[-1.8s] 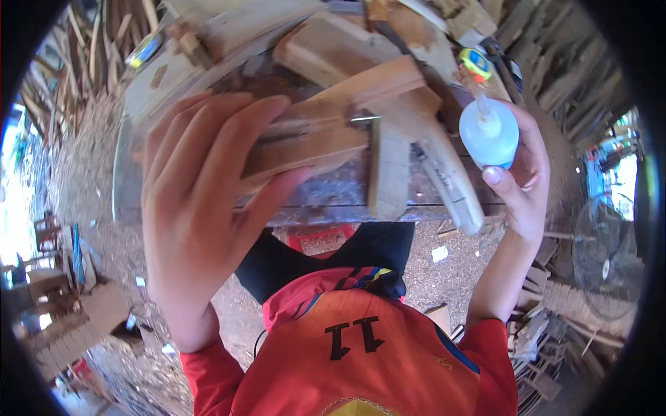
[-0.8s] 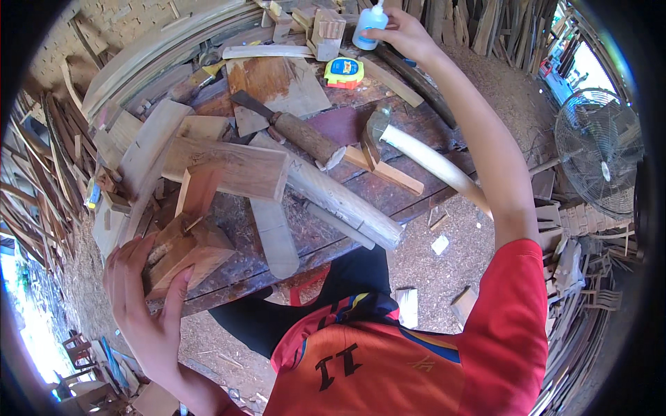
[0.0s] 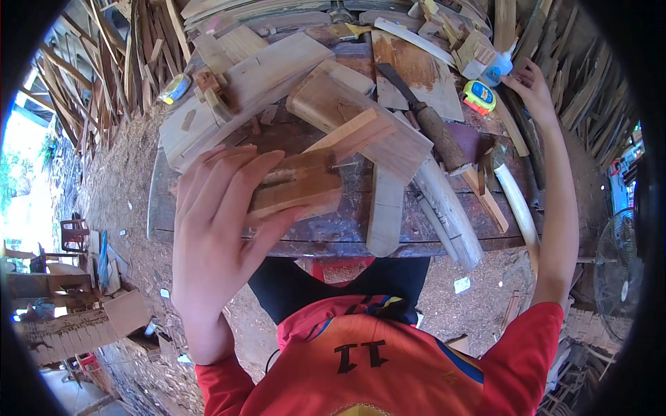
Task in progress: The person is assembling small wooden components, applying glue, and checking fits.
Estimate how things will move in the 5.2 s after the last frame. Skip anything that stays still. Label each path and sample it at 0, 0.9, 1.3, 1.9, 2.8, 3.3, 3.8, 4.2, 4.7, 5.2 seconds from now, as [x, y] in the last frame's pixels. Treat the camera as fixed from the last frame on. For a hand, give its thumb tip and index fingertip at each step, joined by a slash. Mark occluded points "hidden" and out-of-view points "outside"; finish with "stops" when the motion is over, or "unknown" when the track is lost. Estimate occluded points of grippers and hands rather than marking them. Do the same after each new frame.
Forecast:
left hand: [291, 213]/[274, 158] [279, 252]/[240, 211] [222, 262]/[239, 261] [206, 255]/[206, 247] [203, 98]/[216, 67] [199, 95]/[227, 69] [196, 98]/[223, 71] [181, 86]/[170, 58] [187, 112]/[184, 96] [202, 115]/[194, 96]
right hand: [507, 75]/[523, 58] [523, 214]/[540, 192] [471, 231]/[490, 208] [473, 235]/[491, 207] [471, 253]/[493, 203] [470, 255]/[496, 203] [465, 257]/[495, 204] [491, 158]/[500, 104] [215, 87]/[247, 70] [222, 98]/[248, 87]

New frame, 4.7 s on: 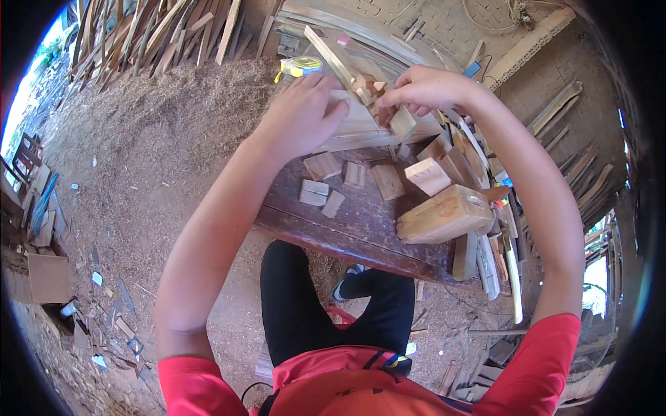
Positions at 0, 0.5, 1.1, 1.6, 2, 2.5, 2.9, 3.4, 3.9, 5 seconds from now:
small wooden figure with square block head: [383, 106] [383, 105] [382, 105] [382, 107] [383, 107] [384, 105] [383, 107] [416, 98] [479, 74] [522, 269]
left hand: [348, 101]/[336, 83] [353, 114]/[342, 91] [355, 122]/[346, 91] [356, 124]/[349, 92] [359, 127]/[352, 93] [357, 127]/[347, 94] [357, 127]/[347, 94] [359, 129]/[349, 95] [354, 127]/[344, 92] [503, 276]/[505, 221]
right hand: [385, 103]/[398, 106] [378, 114]/[392, 120] [378, 113]/[391, 120] [383, 120]/[398, 121] [385, 122]/[398, 125] [376, 122]/[397, 127] [378, 122]/[408, 130] [407, 116]/[415, 127] [486, 79]/[477, 109] [519, 314]/[527, 287]

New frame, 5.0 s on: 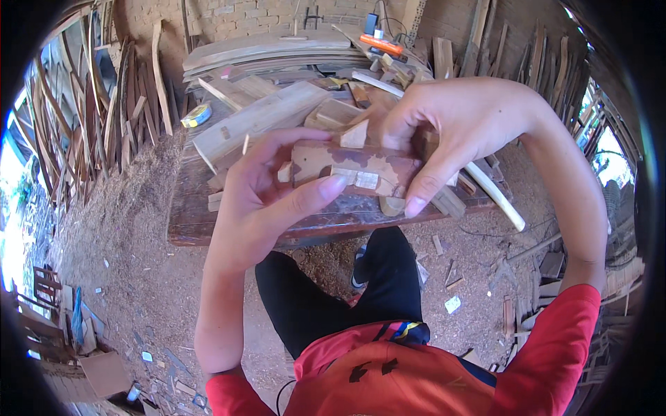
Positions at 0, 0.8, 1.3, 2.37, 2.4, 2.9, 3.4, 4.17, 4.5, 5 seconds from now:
small wooden figure with square block head: [359, 168] [416, 180] [360, 178] [392, 178] [392, 178] [400, 175] [379, 173] [386, 176] [391, 177] [422, 180]
left hand: [336, 187]/[326, 136] [407, 259]/[383, 194] [378, 256]/[343, 212] [400, 243]/[371, 218] [400, 243]/[372, 219] [399, 240]/[373, 204] [349, 233]/[364, 195] [334, 228]/[375, 194] [345, 229]/[370, 188] [401, 232]/[406, 200]
right hand: [423, 218]/[433, 185] [454, 195]/[435, 137] [400, 168]/[383, 119] [418, 170]/[413, 146] [418, 169]/[412, 146] [433, 168]/[413, 145] [431, 176]/[400, 137] [418, 171]/[410, 141] [418, 181]/[421, 151] [444, 188]/[448, 162]

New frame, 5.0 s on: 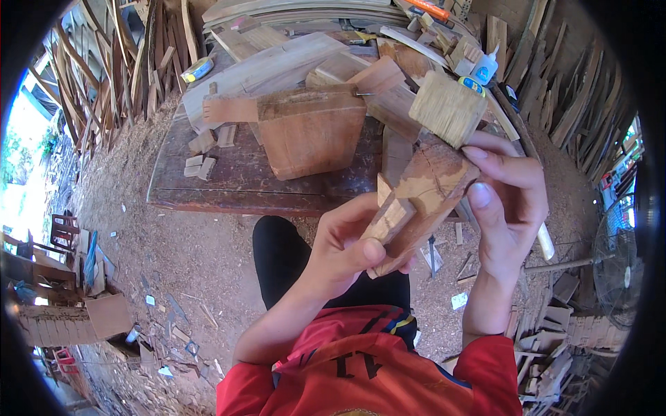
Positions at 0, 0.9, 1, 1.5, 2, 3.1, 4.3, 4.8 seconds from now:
small wooden figure with square block head: [429, 179] [442, 188] [442, 189] [429, 178] [422, 175] [474, 159] [470, 178] [456, 181]
left hand: [374, 253]/[408, 198] [383, 249]/[414, 210] [382, 251]/[414, 211] [393, 247]/[398, 196] [404, 253]/[387, 196] unknown
right hand: [460, 199]/[474, 162] [468, 228]/[488, 175] [473, 217]/[486, 171] [445, 212]/[477, 156] [427, 204]/[465, 149] [476, 187]/[510, 153] [471, 213]/[505, 173] [483, 208]/[489, 162]

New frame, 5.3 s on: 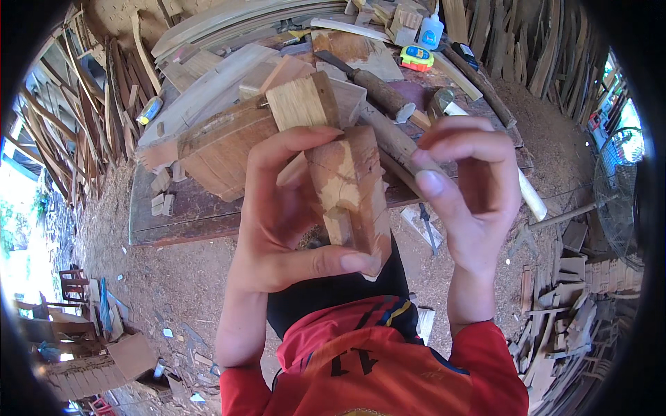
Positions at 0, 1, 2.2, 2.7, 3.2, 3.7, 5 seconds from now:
small wooden figure with square block head: [341, 175] [327, 189] [374, 190] [373, 192] [370, 192] [368, 188] [389, 171]
left hand: [362, 273]/[317, 128] [330, 287]/[284, 118] [388, 264]/[379, 170] [388, 270]/[377, 173] [388, 266]/[376, 171] [386, 252]/[375, 170] [391, 238]/[348, 149]
right hand: [415, 180]/[434, 158] [366, 309]/[342, 184] [402, 196]/[404, 154] [401, 197]/[401, 155] [395, 207]/[399, 165] [380, 229]/[393, 161] [407, 202]/[424, 143]

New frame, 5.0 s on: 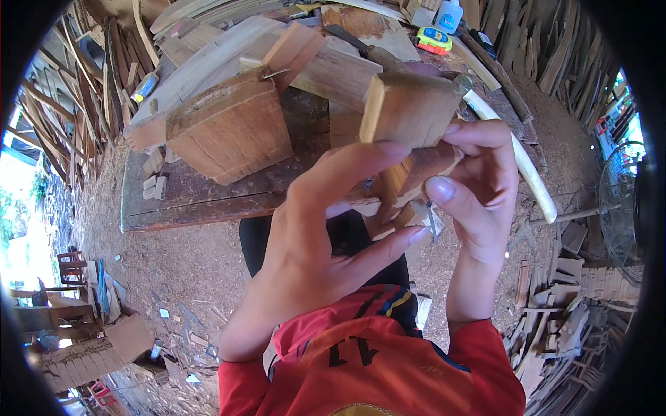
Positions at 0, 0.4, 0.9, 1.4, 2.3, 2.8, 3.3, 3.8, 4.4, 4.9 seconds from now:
small wooden figure with square block head: [411, 161] [430, 155] [423, 163] [396, 164] [433, 202] [386, 271] [289, 310] [277, 336] [300, 309] [306, 294]
left hand: [405, 235]/[370, 134] [413, 224]/[374, 135] [406, 217]/[379, 169] [387, 216]/[355, 169] [397, 271]/[323, 178] [361, 343]/[321, 237] [283, 389]/[207, 305] [295, 404]/[209, 326] [309, 372]/[247, 296] [333, 351]/[283, 276]
right hand: [427, 197]/[451, 133] [464, 179]/[475, 127] [443, 203]/[467, 150] [417, 206]/[440, 150] [431, 229]/[459, 140] [419, 271]/[377, 182] [352, 292]/[315, 218] [320, 322]/[282, 247] [324, 294]/[277, 252] [314, 299]/[294, 246]

